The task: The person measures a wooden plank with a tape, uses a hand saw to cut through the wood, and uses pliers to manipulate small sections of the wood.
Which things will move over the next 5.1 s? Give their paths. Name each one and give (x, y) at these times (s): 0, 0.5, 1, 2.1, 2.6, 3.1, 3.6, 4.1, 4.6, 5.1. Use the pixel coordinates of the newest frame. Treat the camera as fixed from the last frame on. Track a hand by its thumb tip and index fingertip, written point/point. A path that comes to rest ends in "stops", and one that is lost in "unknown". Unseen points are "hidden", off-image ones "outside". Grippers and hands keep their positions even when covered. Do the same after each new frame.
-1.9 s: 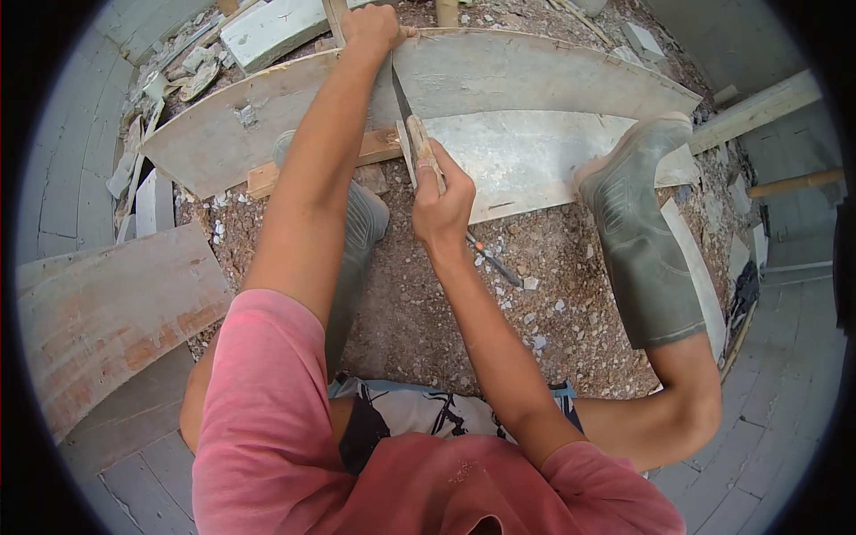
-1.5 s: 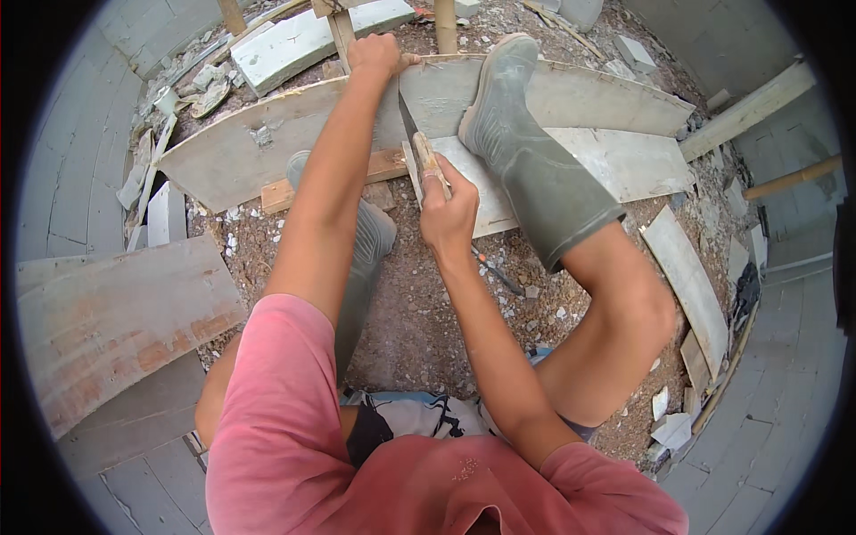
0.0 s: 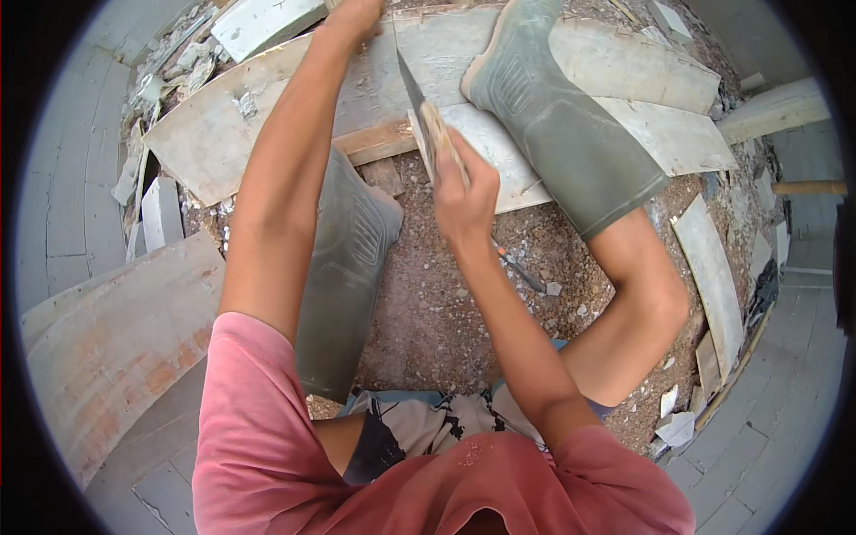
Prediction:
hand saw with wooden handle: (425, 112) (427, 87) (435, 129) (408, 123) (447, 163) (422, 114) (427, 76) (425, 121) (420, 93) (458, 144)
left hand: (368, 17)/(369, 26) (370, 20)/(371, 19) (367, 21)/(365, 23) (372, 13)/(375, 9) (366, 20)/(367, 20) (364, 20)/(360, 19) (392, 8)/(392, 11) (380, 5)/(382, 4) outside/(391, 3) (390, 5)/(387, 6)
right hand: (442, 135)/(439, 117) (440, 115)/(439, 99) (450, 155)/(448, 137) (441, 146)/(445, 127) (469, 205)/(471, 170) (441, 164)/(444, 138) (445, 91)/(443, 80) (463, 130)/(452, 130) (455, 88)/(446, 98) (507, 154)/(492, 138)

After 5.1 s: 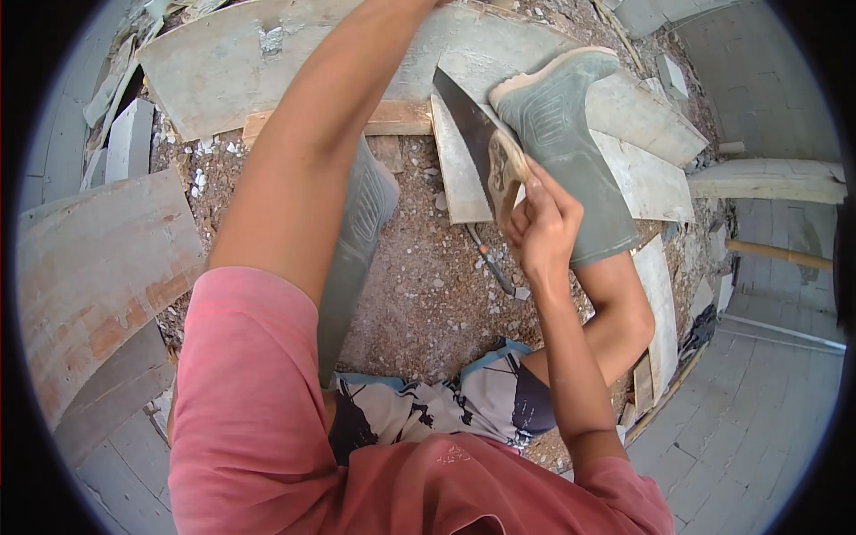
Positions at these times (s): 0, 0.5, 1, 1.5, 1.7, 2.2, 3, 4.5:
hand saw with wooden handle: (487, 140) (479, 85) (445, 123) (471, 105) (451, 136) (500, 222) (707, 324) (613, 276)
shorter grey plywood board: (267, 64) (267, 64) (267, 64) (267, 64) (267, 64) (267, 64) (298, 87) (326, 30)
longer grey plywood board: (609, 102) (609, 102) (609, 102) (609, 102) (609, 102) (609, 102) (609, 102) (577, 98)
left hand: outside outside outside outside (440, 0)/outside outside (361, 30)/(312, 14) (425, 46)/(404, 38)
right hand: (532, 162)/(517, 144) (497, 106)/(484, 104) (484, 127)/(464, 125) (501, 127)/(492, 136) (488, 143)/(470, 135) (541, 281)/(530, 253) (704, 343)/(718, 326) (508, 83)/(500, 75)

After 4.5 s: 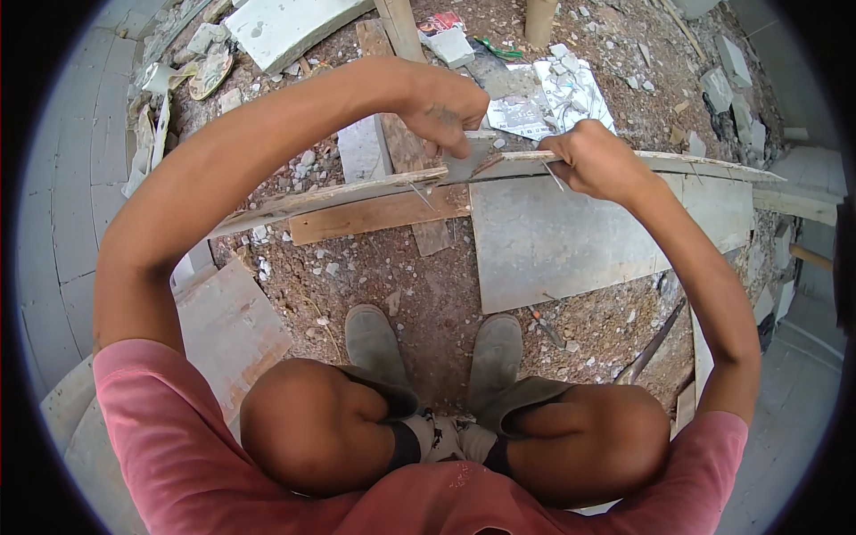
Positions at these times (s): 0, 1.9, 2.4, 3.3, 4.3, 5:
pliers with orange and grey handles: (543, 324) (543, 324) (543, 324) (543, 324) (635, 182) (467, 195)
shorter grey plywood board: (328, 198) (328, 198) (328, 198) (324, 178) (283, 195) (283, 195)
longer grey plywood board: (642, 163) (626, 188) (629, 178) (606, 161) stops
narrow grey plywood strip: (465, 154) (433, 141) (371, 34) (483, 59) stops
left hand: (461, 144)/(435, 131) (479, 105)/(445, 65) outside/(293, 31) (210, 196)/(206, 175) (556, 380)/(605, 234) (297, 237)/(314, 241)
right hand: (562, 164)/(553, 155) (561, 221)/(558, 208) (574, 188)/(563, 178) (531, 331)/(548, 321) (573, 357)/(608, 292) (457, 257)/(438, 221)

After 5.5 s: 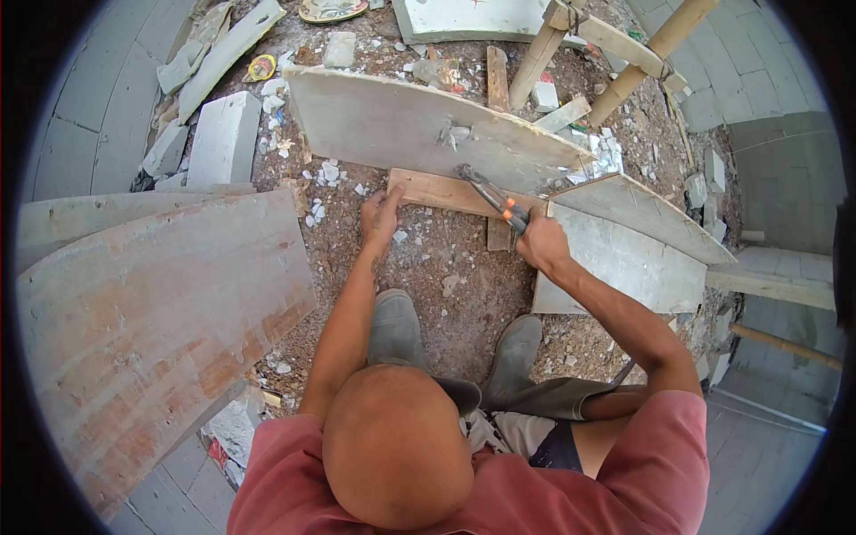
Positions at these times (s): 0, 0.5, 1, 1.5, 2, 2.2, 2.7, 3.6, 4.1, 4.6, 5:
pliers with orange and grey handles: (498, 201) (455, 265) (443, 285) (438, 279) (418, 275) (448, 191) (467, 278) (474, 279) (474, 279) (474, 279) (448, 287)
shorter grey plywood board: (435, 134) (435, 134) (435, 134) (435, 134) (435, 134) (435, 134) (435, 134) (423, 128) (436, 131) (493, 128) (478, 153)
left hand: (399, 183)/(400, 196) (396, 188)/(399, 195) (401, 186)/(405, 189) (401, 184)/(406, 184) (399, 183)/(404, 179) (405, 176)/(411, 173) (408, 181)/(408, 179) (384, 162)/(390, 180) (378, 164)/(383, 180) (354, 131)/(361, 57) (317, 138)/(316, 129)
right hand: (520, 241)/(528, 230) (494, 285)/(498, 274) (474, 300)/(481, 285) (464, 300)/(470, 291) (455, 287)/(463, 283) (459, 247)/(464, 249) (475, 289)/(487, 252) (365, 69)/(408, 75) (342, 71)/(389, 70) (414, 266)/(420, 236) (451, 298)/(458, 281)

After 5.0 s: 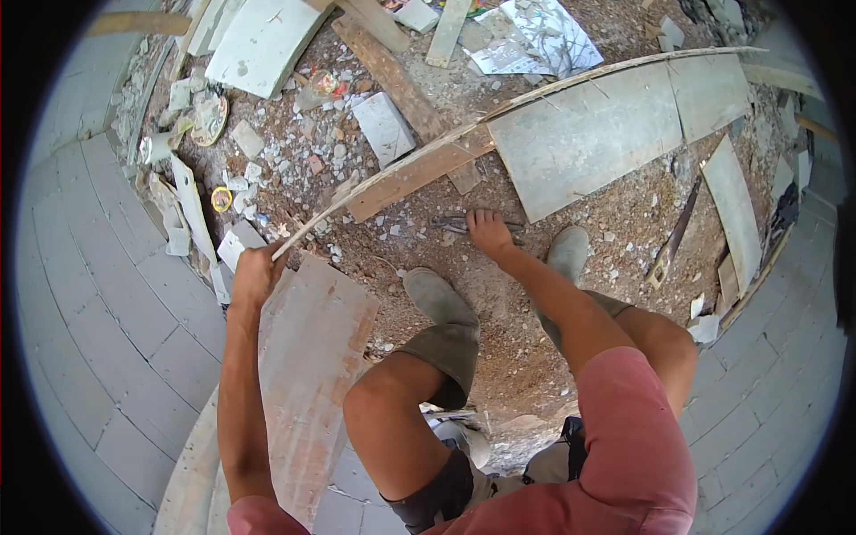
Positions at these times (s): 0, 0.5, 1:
pliers with orange and grey handles: (468, 225) (548, 389) (652, 494)
shorter grey plywood board: (374, 181) (425, 350) (502, 430)
left hand: (285, 252)/(281, 244) (312, 425)/(303, 408) (365, 475)/(345, 469)
right hand: (477, 230)/(476, 211) (531, 400)/(531, 395) (648, 438)/(650, 437)

